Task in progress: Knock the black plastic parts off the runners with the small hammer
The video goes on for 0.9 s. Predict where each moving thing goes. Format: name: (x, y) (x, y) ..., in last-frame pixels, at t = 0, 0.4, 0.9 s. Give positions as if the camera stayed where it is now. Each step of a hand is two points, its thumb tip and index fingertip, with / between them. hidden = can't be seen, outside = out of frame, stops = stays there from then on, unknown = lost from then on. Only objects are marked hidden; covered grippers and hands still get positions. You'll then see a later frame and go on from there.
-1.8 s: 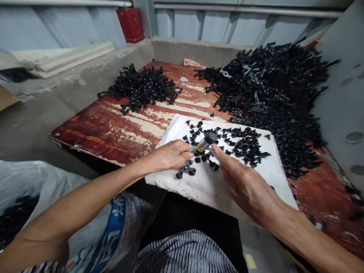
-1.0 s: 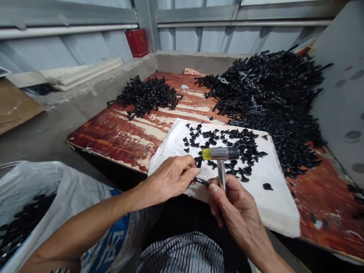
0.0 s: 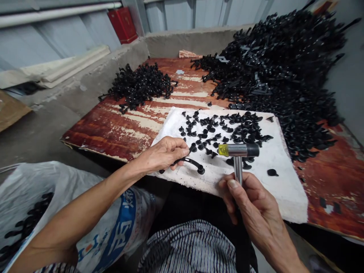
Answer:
small hammer with yellow and black tips: (239, 199) (239, 198) (231, 175)
right hand: (228, 177)/(224, 185) (228, 176)/(223, 184) (225, 170)/(214, 143)

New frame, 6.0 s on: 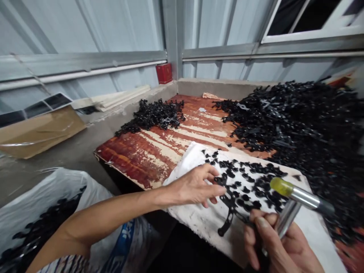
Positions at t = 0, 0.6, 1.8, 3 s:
small hammer with yellow and black tips: (278, 237) (237, 240) (238, 235) (238, 236)
black plastic runner: (231, 212) (208, 205) (195, 188) (190, 193)
left hand: (233, 195)/(223, 184) (224, 192)/(210, 196) (209, 178)/(205, 185) (200, 182)/(198, 190)
right hand: (251, 208)/(255, 218) (225, 216)/(224, 226) (229, 208)/(226, 204) (230, 210)/(226, 207)

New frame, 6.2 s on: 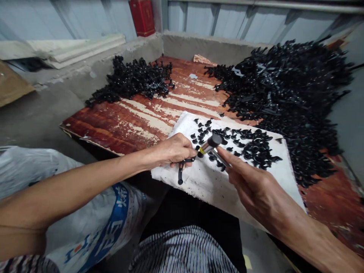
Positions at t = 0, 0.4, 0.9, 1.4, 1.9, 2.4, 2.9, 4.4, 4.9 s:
small hammer with yellow and black tips: (230, 173) (236, 187) (241, 181) (227, 179) (232, 185) (232, 186) (231, 184) (238, 149) (235, 158)
black plastic runner: (184, 163) (210, 175) (200, 162) (196, 156) (183, 137) (185, 138) (184, 138) (186, 138) (180, 136)
left hand: (194, 154)/(191, 159) (206, 174)/(197, 178) (205, 154)/(201, 158) (204, 153)/(195, 150) (185, 137)/(182, 136) (184, 136)/(183, 136) (184, 135)/(183, 135) (186, 136)/(181, 132) (183, 134)/(181, 134)
right hand: (231, 170)/(217, 147) (213, 161)/(220, 168) (221, 156)/(228, 162) (209, 155)/(214, 162) (218, 166)/(217, 175) (220, 167)/(218, 177) (219, 168)/(217, 176) (220, 153)/(214, 126) (229, 154)/(221, 130)

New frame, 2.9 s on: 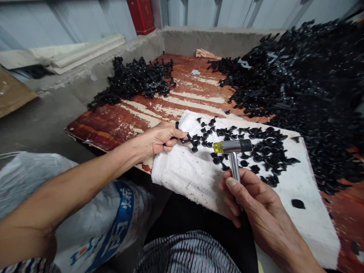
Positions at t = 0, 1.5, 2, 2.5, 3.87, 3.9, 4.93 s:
small hammer with yellow and black tips: (238, 194) (246, 153) (242, 163) (245, 191) (244, 171) (242, 165) (245, 167)
black plastic runner: (185, 140) (187, 140) (181, 137) (187, 145) (188, 145) (188, 145) (188, 148)
left hand: (186, 137)/(185, 137) (187, 138)/(182, 134) (184, 135)/(181, 135) (193, 138)/(183, 145) (193, 139)/(185, 146) (193, 139)/(186, 146) (190, 142)/(182, 145)
right hand: (223, 175)/(222, 183) (224, 157)/(217, 127) (236, 159)/(225, 131) (239, 178)/(231, 156) (232, 164)/(225, 139) (231, 161)/(224, 135) unknown

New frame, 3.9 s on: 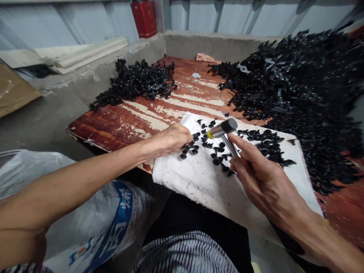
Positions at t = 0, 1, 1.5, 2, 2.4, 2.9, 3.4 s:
small hammer with yellow and black tips: (242, 165) (245, 167) (246, 168) (254, 197) (277, 215) (282, 222) (284, 223)
black plastic runner: (189, 146) (189, 148) (196, 158) (214, 171) (203, 169) (206, 166) (205, 166)
left hand: (194, 140)/(187, 147) (191, 143)/(183, 145) (205, 151)/(193, 156) (212, 158)/(195, 174) (210, 162)/(206, 170) (212, 160)/(208, 167) (212, 160)/(207, 166)

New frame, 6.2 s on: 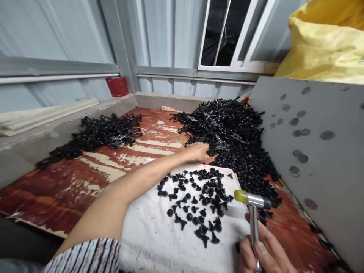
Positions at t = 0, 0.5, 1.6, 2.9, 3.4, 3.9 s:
small hammer with yellow and black tips: hidden (260, 256) outside outside (210, 263) (196, 244)
black plastic runner: hidden (190, 169) (153, 221) (155, 218) (154, 224) (155, 225)
left hand: (208, 157)/(206, 155) (190, 172)/(195, 160) (163, 212)/(159, 216) (165, 210)/(163, 213) (162, 215)/(159, 220) (163, 215)/(162, 217)

